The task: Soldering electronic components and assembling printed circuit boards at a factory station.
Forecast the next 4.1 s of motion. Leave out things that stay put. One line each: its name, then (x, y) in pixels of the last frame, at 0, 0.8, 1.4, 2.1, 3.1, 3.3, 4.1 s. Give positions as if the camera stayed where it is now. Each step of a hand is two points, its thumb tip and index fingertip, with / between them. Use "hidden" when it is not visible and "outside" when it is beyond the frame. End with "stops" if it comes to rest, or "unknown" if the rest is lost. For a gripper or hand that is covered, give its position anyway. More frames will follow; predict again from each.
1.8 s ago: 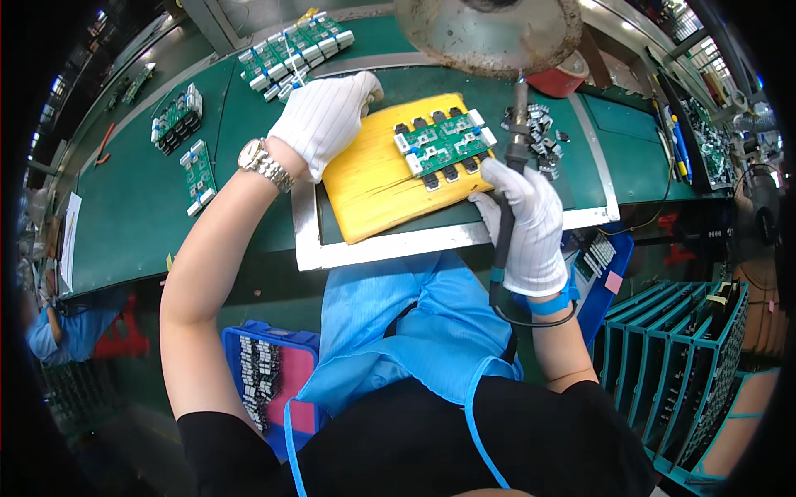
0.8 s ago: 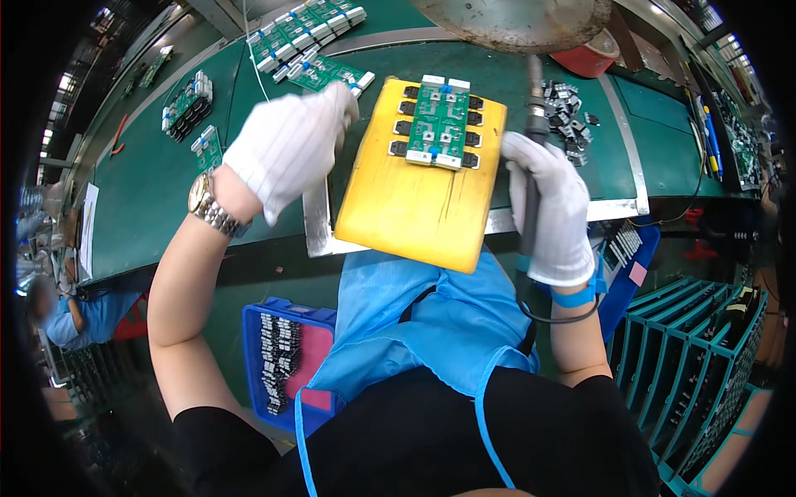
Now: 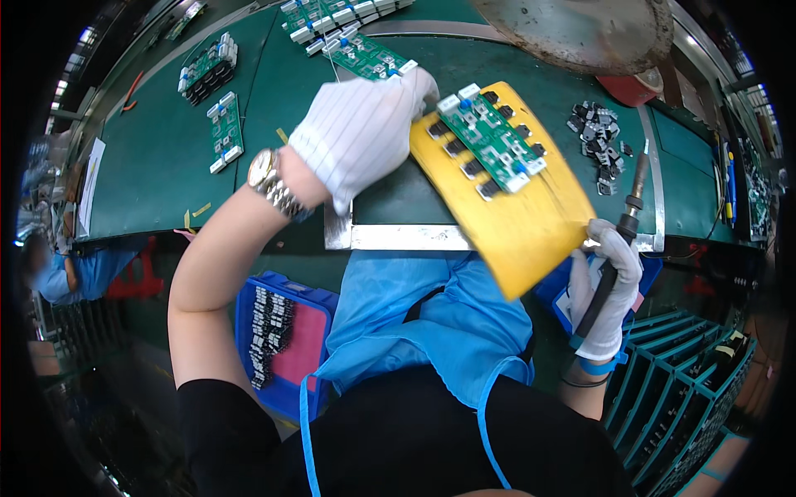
yellow fixture pad: (504, 189) (478, 183) (466, 160) stops
green circuit board with black transistors: (491, 138) (450, 165) (438, 144) stops
soldering iron: (623, 239) (603, 200) (606, 149) (557, 254) (534, 201) (536, 219) (606, 212)
thin solder wire: hidden (282, 191) (349, 212) (480, 277) (479, 265) (480, 258) (387, 182)
left hand: (403, 112)/(420, 96) (347, 224)/(369, 202) (329, 210)/(318, 182) (426, 280)/(451, 259) (425, 276)/(441, 252) (445, 263)/(450, 240) (362, 186)/(349, 172)
right hand: (579, 252)/(605, 236) (573, 212)/(593, 192) (578, 158)/(587, 137) (500, 276)/(530, 289) (484, 270)/(516, 227) (474, 269)/(492, 266) (654, 252)/(618, 199)

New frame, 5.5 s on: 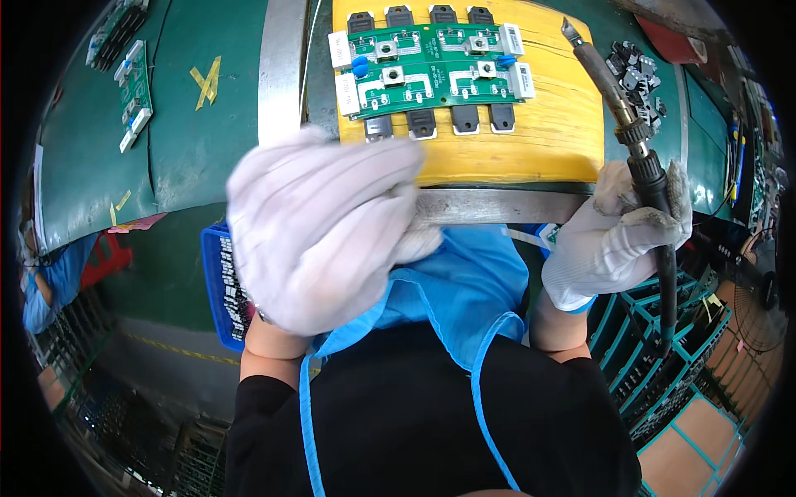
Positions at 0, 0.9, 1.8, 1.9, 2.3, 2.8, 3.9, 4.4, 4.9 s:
soldering iron: (647, 174) (606, 219) (631, 229) (620, 222) (613, 217) (609, 211) (605, 204) (620, 205) (600, 198)
thin solder wire: hidden (439, 103) (437, 91) (436, 94) (439, 99) (443, 100) (432, 97) (316, 118) (389, 102)
left hand: (432, 226)/(386, 196) (392, 147)/(403, 102) (374, 121)/(380, 100) (376, 125)/(385, 102) (386, 140)/(399, 96) (384, 134)/(403, 104) (381, 125)/(395, 98) (268, 149)/(263, 118) (334, 129)/(334, 103)
right hand: (678, 234)/(663, 160) (624, 258)/(641, 220) (631, 259)/(643, 239) (613, 253)/(623, 227) (634, 238)/(642, 215) (607, 232)/(616, 203) (609, 218)/(638, 196) (627, 219)/(634, 196) (622, 217)/(626, 188)

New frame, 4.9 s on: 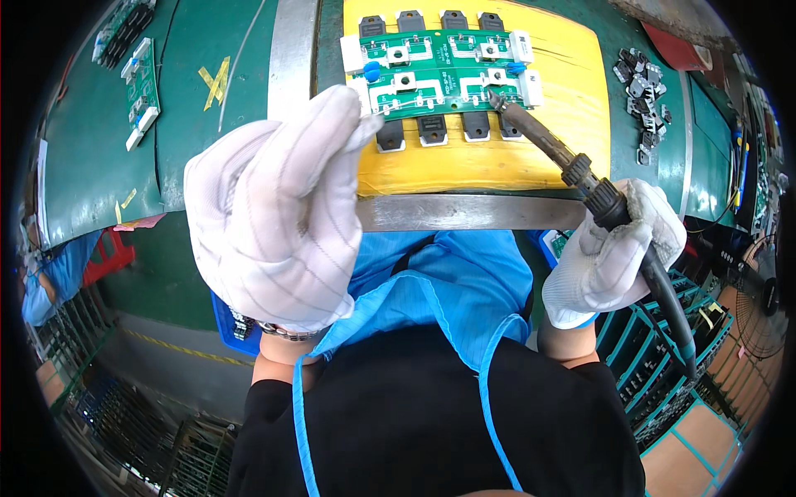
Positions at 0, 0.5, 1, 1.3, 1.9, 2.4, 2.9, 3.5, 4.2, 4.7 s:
soldering iron: (606, 205) (603, 201) (602, 205) (597, 203) (598, 201) (595, 200) (601, 202) (583, 197) (592, 194) (579, 200)
thin solder wire: (398, 107) (428, 103) (402, 98) (411, 103) (401, 98) (422, 105) (369, 111) (395, 119) (359, 99) (379, 123)
left hand: (343, 133)/(344, 108) (370, 129)/(386, 103) (349, 117)/(368, 91) (354, 120)/(378, 89) (347, 120)/(367, 92) (355, 125)/(374, 94) (312, 131)/(321, 103) (329, 147)/(348, 109) (393, 196)/(417, 180) (320, 155)/(341, 119)
right hand: (627, 224)/(631, 195) (629, 215)/(624, 183) (626, 222)/(621, 198) (614, 217)/(612, 191) (617, 219)/(601, 190) (612, 214)/(611, 186) (614, 202)/(603, 189) (603, 211)/(603, 185) (624, 219)/(606, 177) (603, 225)/(588, 187)

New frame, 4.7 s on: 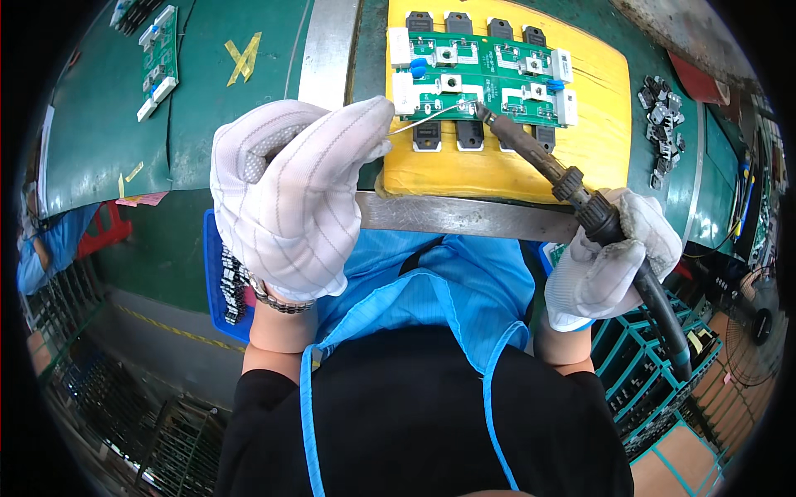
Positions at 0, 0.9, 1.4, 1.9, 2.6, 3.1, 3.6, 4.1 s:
soldering iron: (598, 219) (610, 219) (590, 213) (620, 225) (580, 212) (600, 227) (567, 214) (561, 217)
thin solder wire: (417, 122) (392, 113) (415, 125) (385, 114) (408, 128) (399, 131) (406, 131) (406, 130)
left hand: (350, 147)/(381, 113) (345, 130)/(360, 105) (354, 138)/(378, 119) (344, 125)/(353, 103) (349, 147)/(370, 123) (347, 144)/(361, 127) (359, 145)/(378, 127) (360, 143)/(382, 128)
right hand: (620, 246)/(606, 207) (635, 244)/(607, 207) (607, 239)/(604, 201) (645, 260)/(621, 220) (596, 240)/(591, 197) (622, 272)/(601, 212) (573, 250)/(575, 203) (559, 266)/(563, 212)

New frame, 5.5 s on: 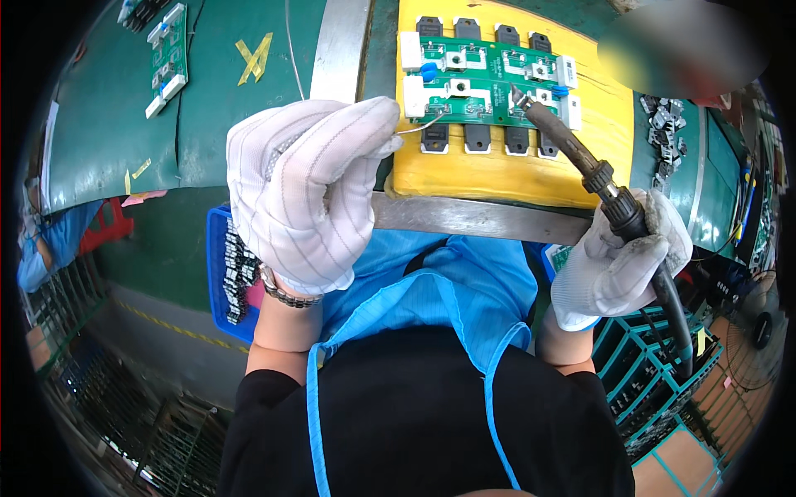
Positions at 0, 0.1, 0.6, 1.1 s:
soldering iron: (623, 212) (616, 214) (603, 223) (738, 270)
thin solder wire: (419, 128) (425, 127) (418, 125) (380, 133)
left hand: (374, 138)/(391, 118) (379, 142)/(396, 115) (381, 137)/(393, 116) (349, 132)/(344, 119)
right hand: (648, 245)/(637, 202) (638, 241)/(620, 200) (615, 250)/(618, 206) (746, 275)/(748, 256)

